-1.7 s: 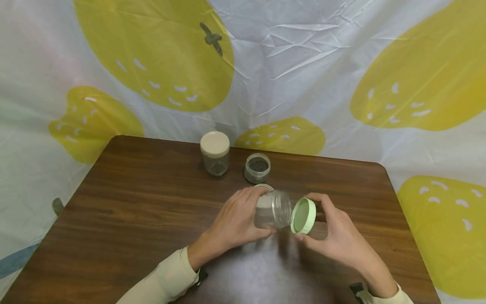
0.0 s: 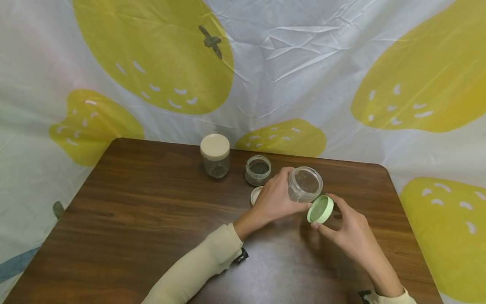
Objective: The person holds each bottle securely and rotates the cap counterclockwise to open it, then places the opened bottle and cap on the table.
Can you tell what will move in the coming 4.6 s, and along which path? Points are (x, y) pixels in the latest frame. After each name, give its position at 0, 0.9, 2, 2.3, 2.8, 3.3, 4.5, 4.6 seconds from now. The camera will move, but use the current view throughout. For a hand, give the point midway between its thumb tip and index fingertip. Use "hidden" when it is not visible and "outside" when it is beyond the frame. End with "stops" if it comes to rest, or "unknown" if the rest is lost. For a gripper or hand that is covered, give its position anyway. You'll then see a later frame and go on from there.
wide clear glass jar: (303, 186) (311, 173) (312, 175) stops
left hand: (302, 185) (311, 172) (310, 176) (310, 177) (309, 179) (310, 178) (310, 172) (310, 172)

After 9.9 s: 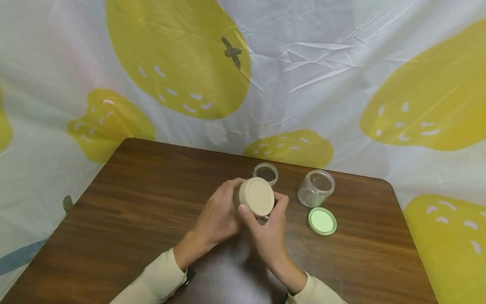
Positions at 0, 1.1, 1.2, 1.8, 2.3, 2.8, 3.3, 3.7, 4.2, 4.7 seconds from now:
tall clear glass jar: (245, 201) (255, 221) stops
beige lid: (257, 197) (271, 220) (271, 220) (275, 214) (275, 213) (276, 214) (275, 216) stops
left hand: (247, 193) (258, 216) stops
right hand: (256, 197) (268, 221) (268, 221) (274, 210) (274, 211) (271, 209) (268, 211) (268, 213) (269, 216) (276, 205)

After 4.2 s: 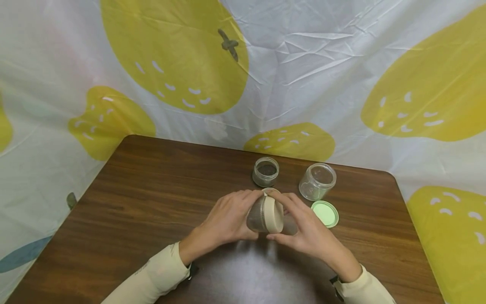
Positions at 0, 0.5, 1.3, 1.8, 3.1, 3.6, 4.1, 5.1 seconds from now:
right hand: (270, 211) (277, 199) (282, 210) (278, 211) (273, 208) (279, 190) (272, 200) (266, 209)

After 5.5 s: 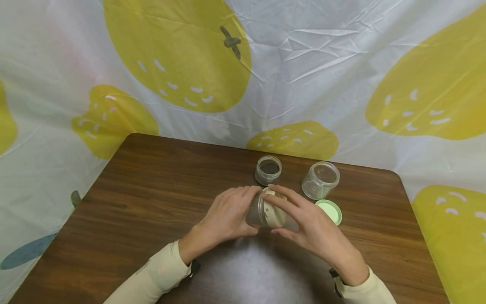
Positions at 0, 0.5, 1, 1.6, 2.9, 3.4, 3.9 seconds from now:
tall clear glass jar: (256, 210) (257, 206) (247, 195) (234, 178) (228, 161) stops
beige lid: (274, 210) (278, 209) (275, 205) (259, 207) (241, 196) (233, 195) (233, 191)
left hand: (260, 206) (257, 204) (251, 194) (242, 179) (234, 157) stops
right hand: (270, 211) (273, 206) (274, 202) (260, 206) (244, 194) (238, 193) (238, 189)

